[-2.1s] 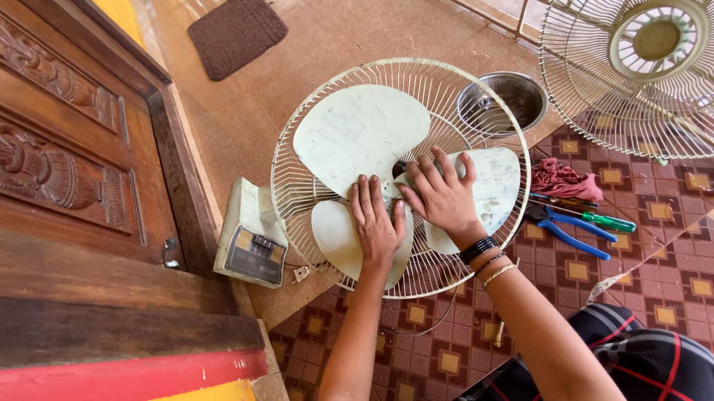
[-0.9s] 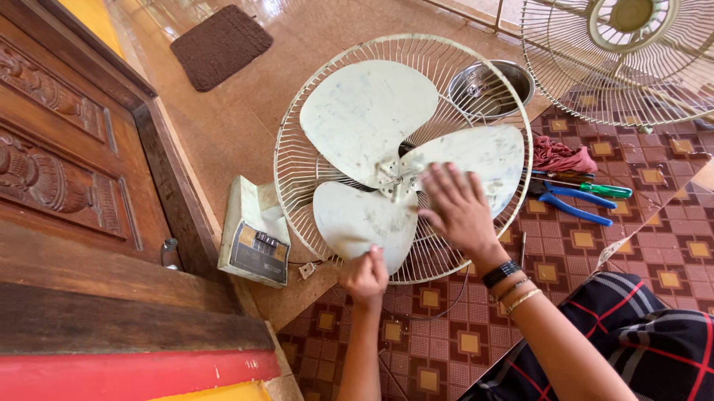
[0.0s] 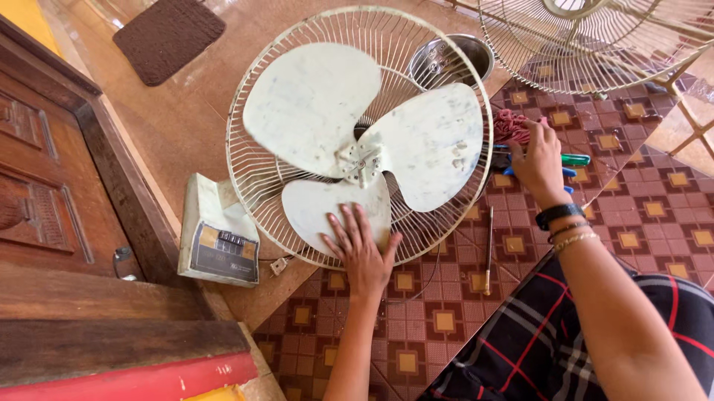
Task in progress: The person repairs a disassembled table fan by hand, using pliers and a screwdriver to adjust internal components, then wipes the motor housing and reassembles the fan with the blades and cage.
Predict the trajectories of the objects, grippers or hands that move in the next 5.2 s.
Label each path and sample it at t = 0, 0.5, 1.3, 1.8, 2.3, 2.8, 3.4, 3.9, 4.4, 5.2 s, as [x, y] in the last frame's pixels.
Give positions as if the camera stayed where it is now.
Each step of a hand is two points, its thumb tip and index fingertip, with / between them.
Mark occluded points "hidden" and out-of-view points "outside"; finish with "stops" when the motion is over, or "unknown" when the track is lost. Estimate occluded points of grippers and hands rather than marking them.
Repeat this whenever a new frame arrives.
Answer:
red cloth rag: [513, 127] [535, 116] [425, 149] [453, 148] [460, 157] [410, 194] [392, 213] [414, 224] [464, 101] [388, 117]
left hand: [395, 233]/[352, 204] [387, 228]/[348, 201] [403, 196]/[349, 145] [393, 201]/[354, 143] [390, 202]/[355, 146] [357, 187]/[335, 160] [344, 201]/[341, 204] [362, 184]/[341, 172] [383, 181]/[348, 151] [385, 187]/[343, 173]
right hand: [510, 143]/[529, 117] [535, 105]/[544, 109] [437, 165]/[429, 156] [464, 169]/[453, 166] [472, 171]/[467, 166] [417, 208]/[409, 199] [405, 227]/[392, 221] [431, 231]/[422, 223] [455, 148]/[443, 130] [414, 164]/[392, 143]

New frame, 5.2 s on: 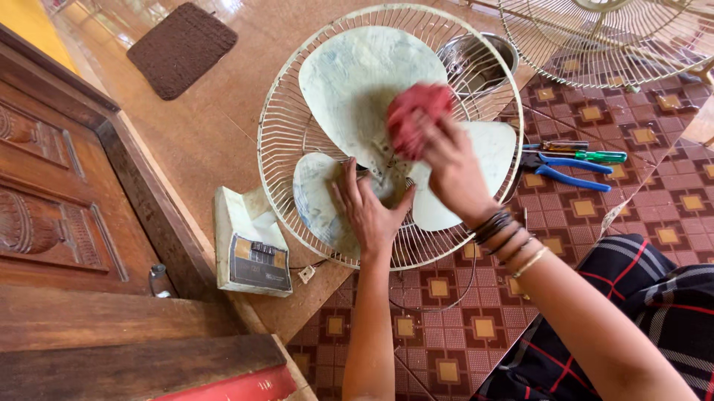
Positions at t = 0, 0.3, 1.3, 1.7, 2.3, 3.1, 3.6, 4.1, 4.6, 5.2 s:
red cloth rag: [417, 117] [450, 203] [417, 147] [467, 187] [479, 215] [540, 159] [550, 152] stops
front wire fan cage: [602, 6] [602, 6] [602, 6] [602, 6] [602, 6] [602, 6] outside outside outside [534, 43]
left hand: [414, 189]/[369, 177] [409, 197]/[360, 169] [412, 199]/[366, 169] [409, 193]/[365, 165] [424, 202]/[386, 183] [572, 159]/[525, 148] [579, 75]/[534, 90] [566, 59]/[540, 82] [585, 60]/[539, 84] [375, 200]/[383, 177]
right hand: [445, 164]/[423, 143] [469, 213]/[457, 208] [451, 174]/[430, 162] [467, 228]/[458, 189] [478, 220]/[481, 203] [550, 143]/[545, 143] outside outside outside [687, 81]/[619, 87]

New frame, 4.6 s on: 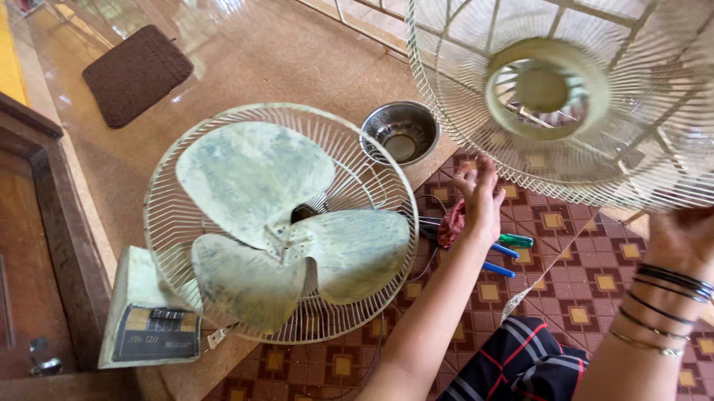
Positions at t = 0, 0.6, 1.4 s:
front wire fan cage: [542, 88] [406, 161] [297, 258]
left hand: [486, 162]/[463, 165] [245, 297]/[271, 264] [181, 319]/[190, 305]
right hand: outside/[709, 170] [545, 220]/[501, 204] [424, 267]/[429, 286]

